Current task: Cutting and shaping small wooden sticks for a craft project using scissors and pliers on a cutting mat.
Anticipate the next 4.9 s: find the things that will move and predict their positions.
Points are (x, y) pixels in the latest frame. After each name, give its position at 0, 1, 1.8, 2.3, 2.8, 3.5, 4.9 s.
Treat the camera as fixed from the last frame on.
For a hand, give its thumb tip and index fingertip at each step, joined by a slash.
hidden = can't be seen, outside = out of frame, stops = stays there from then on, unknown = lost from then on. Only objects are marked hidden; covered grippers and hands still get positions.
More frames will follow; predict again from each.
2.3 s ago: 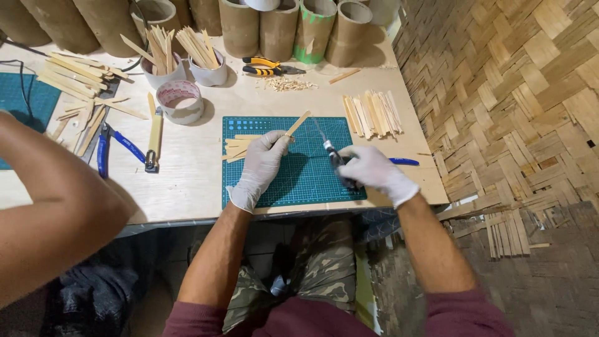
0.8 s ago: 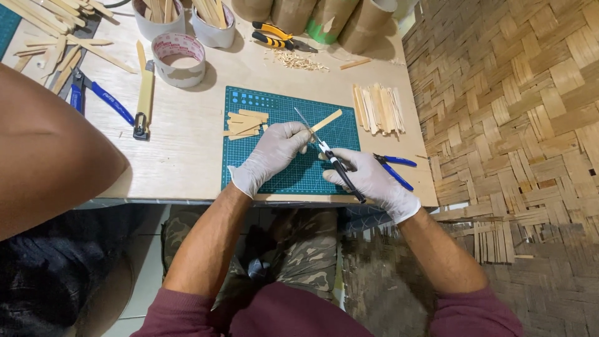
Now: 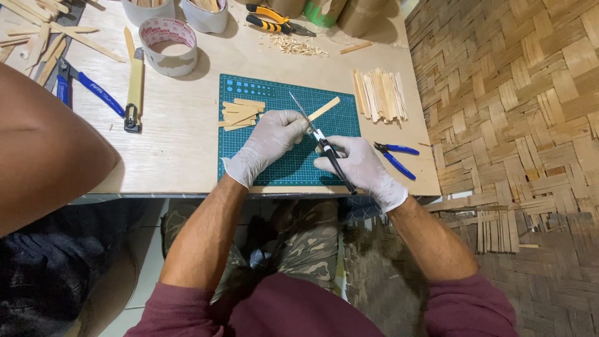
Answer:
black and white scissors: (321, 139) (318, 162) (318, 165) (314, 166) (328, 128) hidden hidden
flat wooden craft stick: (322, 110) (316, 139) (314, 145) (298, 160) (293, 143) hidden hidden
left hand: (310, 121)/(302, 137) (304, 159)/(304, 166) (302, 159)/(304, 166) (299, 160)/(302, 165) (289, 138)/(296, 150) (232, 133)/(242, 132) outside
right hand: (316, 164)/(317, 153) (315, 184)/(316, 182) (315, 185)/(318, 188) (312, 187)/(313, 189) (330, 153)/(336, 138) outside outside

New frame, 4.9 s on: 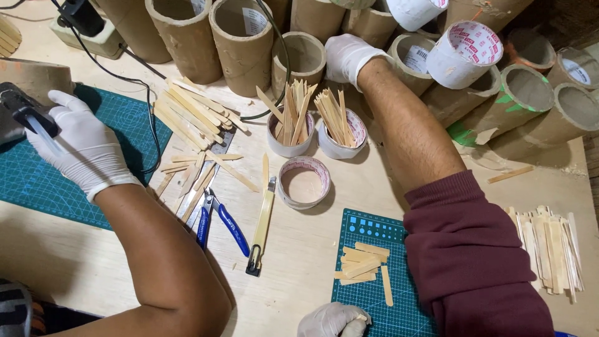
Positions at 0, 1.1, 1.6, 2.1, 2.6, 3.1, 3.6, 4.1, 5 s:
flat wooden craft stick: hidden (348, 301) (364, 317) (360, 327) (415, 330) (430, 330) hidden hidden (408, 300)
short wooden stick piece: hidden (532, 266) outside outside outside outside outside outside (439, 333)
left hand: (29, 125)/(44, 85) (351, 315)/(355, 299) outside/(375, 330) outside outside outside outside/(442, 333) outside (428, 336)/(430, 331)
right hand: (339, 71)/(342, 67) (533, 295)/(508, 237) outside outside outside outside outside outside outside/(447, 335)

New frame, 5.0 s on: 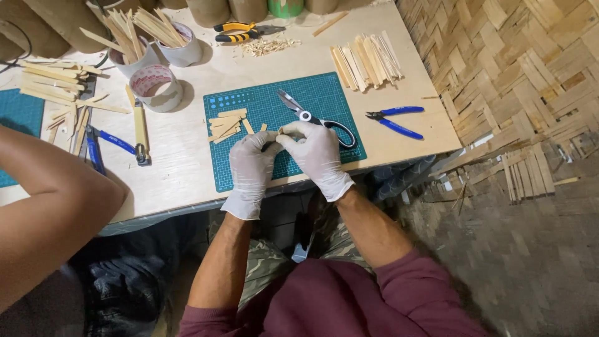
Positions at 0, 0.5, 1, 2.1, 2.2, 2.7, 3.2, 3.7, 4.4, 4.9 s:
black and white scissors: (307, 117) (307, 117) (307, 117) (307, 117) (307, 117) (307, 117) (307, 117) (308, 118) (324, 98) (321, 172)
short wooden stick piece: (280, 134) (280, 134) (279, 138) (277, 136) (275, 136) (285, 146) (280, 147) (274, 146) (268, 132) (268, 135)
left hand: (283, 145)/(278, 138) (286, 147)/(279, 138) (285, 145)/(278, 139) (281, 148)/(276, 140) (279, 148)/(276, 140) (287, 152)/(284, 145) (287, 151)/(292, 154) (272, 149)/(286, 154) (265, 133)/(277, 139) (264, 132)/(276, 143)
right hand: (278, 137)/(281, 129) (281, 139)/(280, 129) (281, 138)/(280, 130) (278, 138)/(280, 129) (277, 138)/(279, 128) (287, 138)/(279, 139) (280, 139)/(275, 135) (319, 147)/(322, 124) (336, 129)/(325, 114) (339, 200)/(313, 184)

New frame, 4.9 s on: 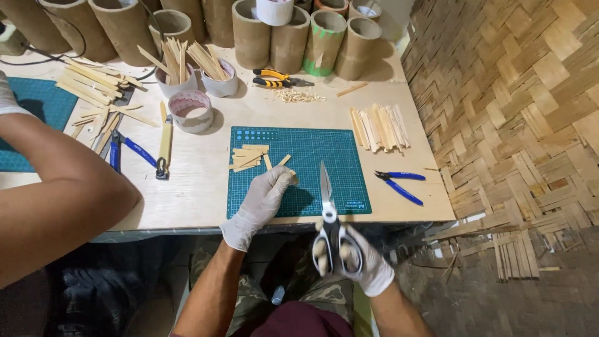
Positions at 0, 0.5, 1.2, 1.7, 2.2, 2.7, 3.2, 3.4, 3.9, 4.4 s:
black and white scissors: (329, 215) (309, 267) (290, 263) (314, 277) (320, 187) (285, 145) (290, 153) (289, 153) (292, 156) (293, 159)
short wooden stick piece: (291, 173) (269, 249) (277, 263) (281, 271) (282, 151) (265, 142) (262, 141) (263, 141) (266, 145) (275, 149)
left hand: (289, 170)/(296, 181) (273, 242)/(284, 251) (282, 267)/(279, 270) (281, 271)/(287, 273) (281, 152)/(290, 160) (264, 141)/(274, 149) (263, 141)/(274, 147) (263, 141)/(275, 147) (269, 142)/(279, 152) (278, 147)/(285, 158)
right hand: (345, 245)/(320, 225) (313, 289)/(313, 271) (298, 272)/(300, 270) (313, 301)/(312, 280) (326, 202)/(320, 190) (292, 170)/(288, 147) (297, 176)/(292, 152) (296, 177)/(292, 153) (296, 184)/(292, 154) (292, 182)/(291, 157)

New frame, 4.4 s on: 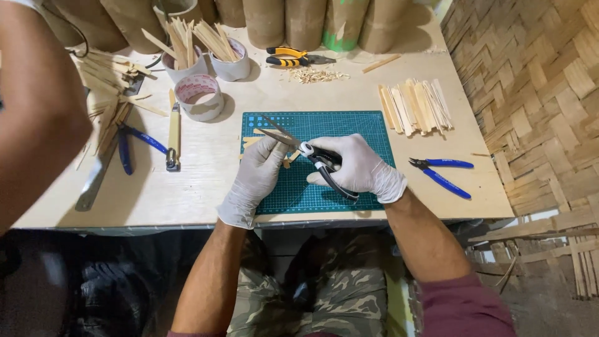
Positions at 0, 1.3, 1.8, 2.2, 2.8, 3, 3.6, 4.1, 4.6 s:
black and white scissors: (308, 151) (309, 150) (305, 152) (306, 151) (308, 153) (309, 154) (305, 153) (307, 155) (315, 139)
short wooden stick piece: (285, 140) (292, 150) (292, 157) stops
left hand: (289, 138)/(298, 151) (293, 144)/(296, 161) (294, 142)/(296, 160) (292, 142)/(294, 160) (293, 147)/(294, 164) (296, 149)/(296, 168) (294, 148)/(295, 166) (298, 151)/(299, 169) (292, 149)/(295, 166)
right hand: (305, 180)/(305, 149) (305, 181)/(307, 151) (303, 180)/(304, 152) (305, 179)/(304, 151) (304, 178)/(307, 151) (303, 181)/(308, 152) (305, 179)/(305, 156) (303, 182)/(306, 152) (307, 168)/(309, 143)

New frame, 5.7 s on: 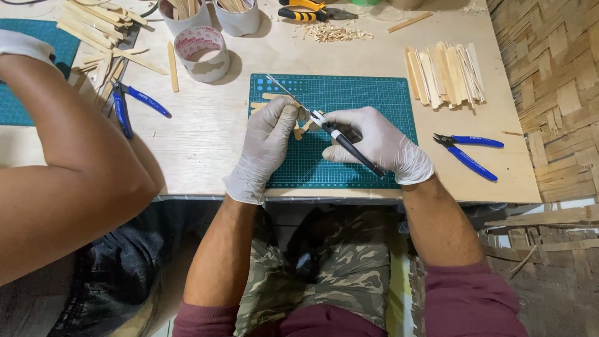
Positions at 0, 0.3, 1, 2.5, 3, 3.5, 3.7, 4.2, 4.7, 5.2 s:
black and white scissors: (319, 119) (321, 120) (354, 71) (349, 92) (353, 75) (348, 36) (348, 43) (372, 29) (382, 16) (352, 71)
flat wooden craft stick: (307, 125) (307, 125) (307, 125) (307, 125) (307, 125) (307, 125) (307, 125) (307, 125) (319, 117) (310, 62)
short wooden stick piece: (295, 105) (298, 108) (287, 99) hidden hidden (317, 85) (307, 99) (310, 93) (310, 93) hidden
left hand: (298, 102)/(307, 119) (299, 103)/(306, 123) (282, 95)/(296, 96) (289, 111)/(284, 105) (294, 99)/(284, 97) (315, 93)/(316, 82) (303, 88)/(308, 77) (311, 94)/(303, 83) (316, 119)/(313, 109) (308, 59)/(311, 54)
right hand: (323, 154)/(317, 125) (322, 154)/(320, 129) (340, 100)/(358, 69) (354, 105)/(358, 97) (352, 99)/(359, 75) (334, 71)/(345, 39) (335, 78)/(348, 41) (355, 61)/(372, 27) (382, 44)/(396, 8) (363, 91)/(364, 64)

